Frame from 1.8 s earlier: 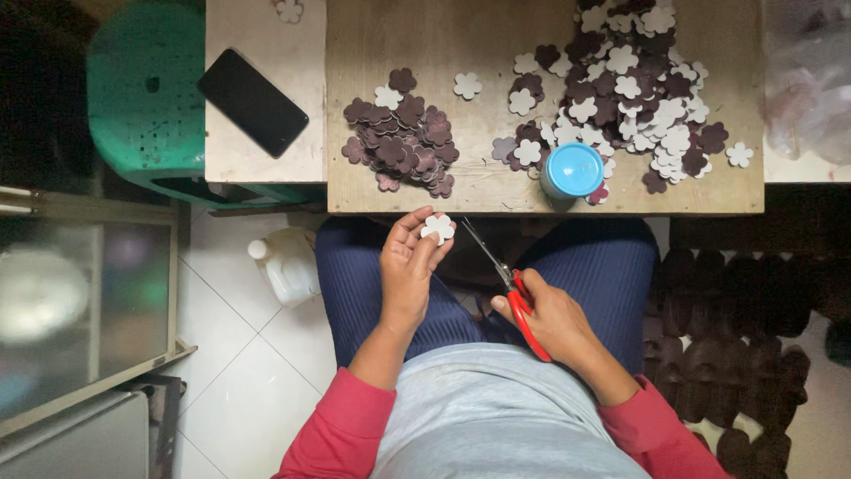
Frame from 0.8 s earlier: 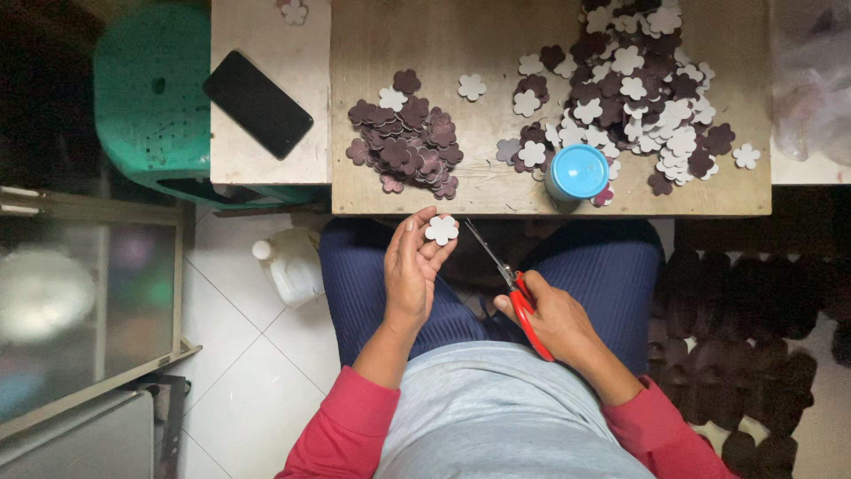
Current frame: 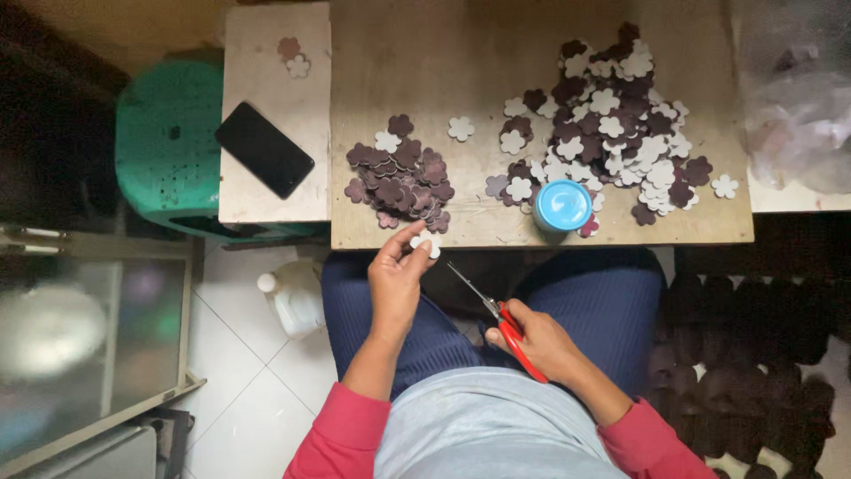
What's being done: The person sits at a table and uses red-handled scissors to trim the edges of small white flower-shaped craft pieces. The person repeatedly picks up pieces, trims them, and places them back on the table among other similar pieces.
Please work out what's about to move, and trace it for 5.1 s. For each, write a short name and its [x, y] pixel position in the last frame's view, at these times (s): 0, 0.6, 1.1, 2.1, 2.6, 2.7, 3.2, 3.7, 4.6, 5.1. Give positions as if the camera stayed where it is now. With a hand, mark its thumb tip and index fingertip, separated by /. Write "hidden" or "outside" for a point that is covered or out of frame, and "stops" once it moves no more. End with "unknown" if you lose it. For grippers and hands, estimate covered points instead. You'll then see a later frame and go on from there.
red-handled scissors: [499, 315] [522, 298] [523, 292] [517, 289] [518, 286] [517, 287] [520, 293] [520, 301] [519, 311] [525, 303]
white flower cutout: [425, 243] [441, 175] [456, 113] stops
white and brown flower cutout: [496, 186] [496, 186] [496, 186] [489, 196] [480, 223] [478, 227] [478, 234] [480, 242] [488, 259] [472, 252]
left hand: [427, 246]/[423, 225] [439, 174]/[433, 154] [483, 185]/[481, 162] [475, 207]/[470, 200] [467, 223]/[470, 217] [468, 235]/[456, 206] [465, 234]/[466, 219] [478, 248]/[469, 224] [485, 264]/[470, 238] [471, 254]/[453, 244]
right hand: [487, 334]/[515, 328] [503, 310]/[516, 300] [504, 302]/[513, 296] [498, 300]/[510, 293] [497, 297]/[508, 293] [498, 300]/[510, 297] [500, 305]/[509, 300] [508, 319]/[506, 307] [510, 329]/[507, 318] [508, 326]/[528, 311]

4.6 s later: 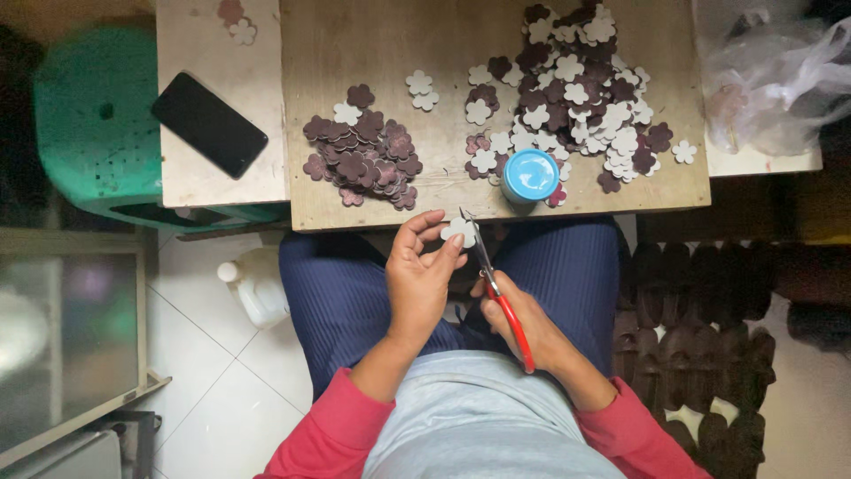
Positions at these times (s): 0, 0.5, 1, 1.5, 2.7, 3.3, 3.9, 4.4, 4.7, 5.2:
red-handled scissors: [492, 285] [498, 277] [496, 278] [499, 278] [509, 289] [495, 294] stops
white and brown flower cutout: [459, 233] [442, 227] [435, 232] [436, 234] [433, 245] [440, 232] [458, 241] [463, 246] stops
left hand: [456, 240]/[439, 214] [441, 230]/[423, 221] [447, 235]/[414, 205] [448, 237]/[421, 208] [443, 253]/[424, 213] [442, 241]/[437, 214] [460, 251]/[454, 220] [467, 254]/[450, 225] stops
right hand: [483, 303]/[480, 293] [481, 301]/[500, 285] [474, 303]/[511, 277] [476, 301]/[516, 280] [496, 315]/[534, 291] [493, 316]/[500, 322] [490, 305]/[485, 313] [489, 306]/[485, 305] stops

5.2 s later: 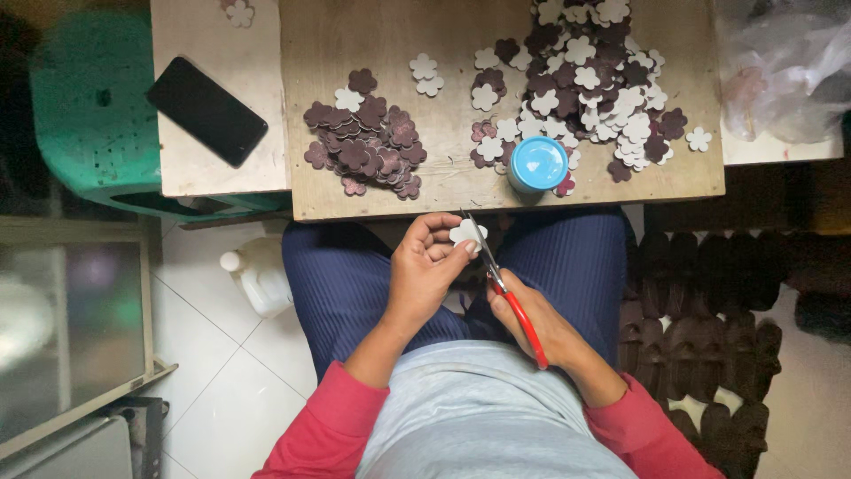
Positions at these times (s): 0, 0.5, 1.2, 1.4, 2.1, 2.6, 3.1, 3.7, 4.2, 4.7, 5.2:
white and brown flower cutout: [468, 236] [467, 235] [465, 236] [468, 238] [480, 244] [486, 248] [485, 249] [485, 252] [482, 253] stops
left hand: [469, 245]/[459, 219] [467, 244]/[456, 218] [465, 239]/[458, 218] [469, 242]/[463, 222] [480, 246]/[471, 235] [484, 252]/[481, 252] [482, 252]/[480, 252] [486, 253]/[485, 250] [483, 252]/[483, 243] [480, 253]/[481, 242] [476, 249]/[478, 240]
right hand: [492, 299]/[493, 297] [493, 300]/[495, 298] [492, 301]/[490, 299] [490, 301]/[493, 297] [501, 295]/[487, 291] [497, 297]/[488, 280] [497, 300]/[495, 284] [497, 296]/[492, 275] [498, 297]/[492, 278] [497, 299]/[493, 283] [494, 300]/[497, 288]

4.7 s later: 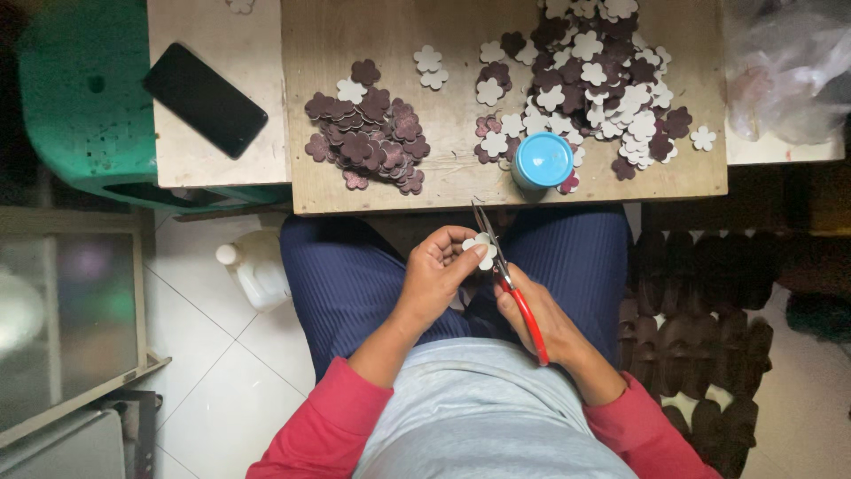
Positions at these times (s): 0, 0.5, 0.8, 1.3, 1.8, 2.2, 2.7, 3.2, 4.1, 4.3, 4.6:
white and brown flower cutout: [480, 250] [476, 249] [477, 250] [471, 248] [463, 244] [465, 243] [468, 242] [464, 239] stops
left hand: [481, 249]/[481, 239] [477, 245]/[479, 237] [479, 246]/[481, 237] [475, 244]/[476, 235] [469, 241]/[467, 229] [477, 245]/[468, 227] [478, 250]/[468, 228] [473, 248]/[463, 224] [473, 244]/[464, 226] [472, 243]/[463, 223] [469, 244]/[458, 218]
right hand: [497, 296]/[493, 280] [494, 297]/[497, 285] [496, 296]/[495, 285] [496, 297]/[500, 292] stops

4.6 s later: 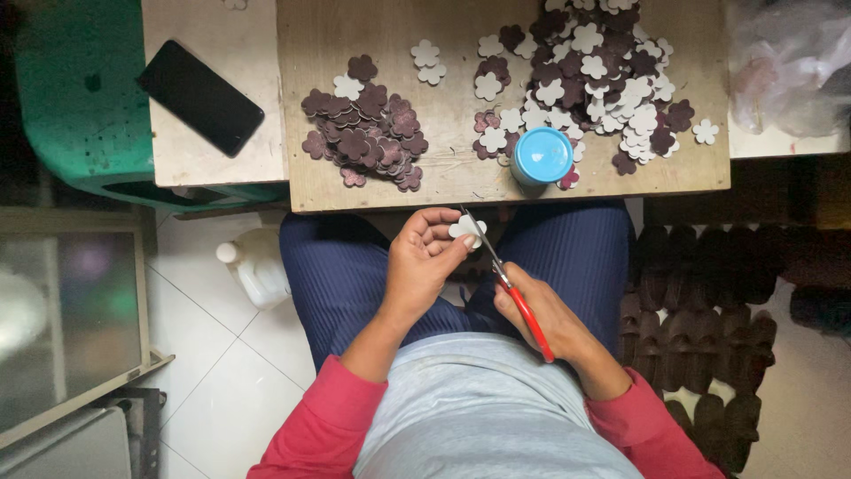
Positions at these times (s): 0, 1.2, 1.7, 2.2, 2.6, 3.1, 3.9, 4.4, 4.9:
white and brown flower cutout: [467, 232] [468, 232] [472, 235] [482, 242] [491, 247] [492, 246] [485, 246] [472, 240] [456, 240]
left hand: [469, 241]/[458, 214] [464, 236]/[458, 220] [467, 239]/[460, 224] [483, 249]/[478, 231] [488, 250]/[489, 251] [488, 253]/[488, 255] [481, 249]/[480, 249] [469, 242]/[465, 237] [459, 236]/[458, 225]
right hand: [494, 294]/[503, 292] [494, 297]/[490, 284] [493, 295]/[491, 282] [499, 294]/[488, 276] [500, 292]/[486, 271] [501, 291]/[493, 261] [499, 292]/[506, 285] [504, 288]/[510, 291] [495, 295]/[493, 288]

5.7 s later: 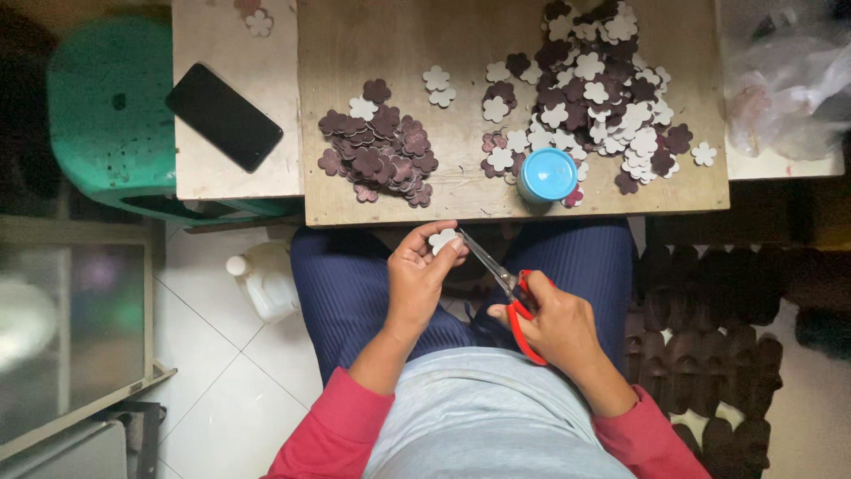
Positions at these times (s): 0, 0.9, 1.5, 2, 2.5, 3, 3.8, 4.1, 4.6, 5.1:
white and brown flower cutout: [444, 242] [440, 242] [450, 244] [470, 249] [475, 254] [475, 256] [495, 264] [494, 262] [488, 260] [476, 264]
left hand: [456, 242]/[454, 224] [454, 246]/[444, 217] [453, 248]/[453, 226] [469, 255]/[461, 228] [473, 260]/[471, 236] [474, 259]/[467, 246] [492, 269]/[494, 269] [491, 270]/[492, 269] [484, 266]/[485, 259] [476, 261]/[476, 253]
right hand: [493, 311]/[529, 295] [495, 311]/[533, 291] [505, 314]/[500, 311] [497, 309]/[487, 305] [494, 311]/[495, 307] [496, 312]/[491, 303] [504, 310]/[495, 282] [501, 310]/[503, 292] [500, 308]/[509, 302] [498, 318]/[497, 305]

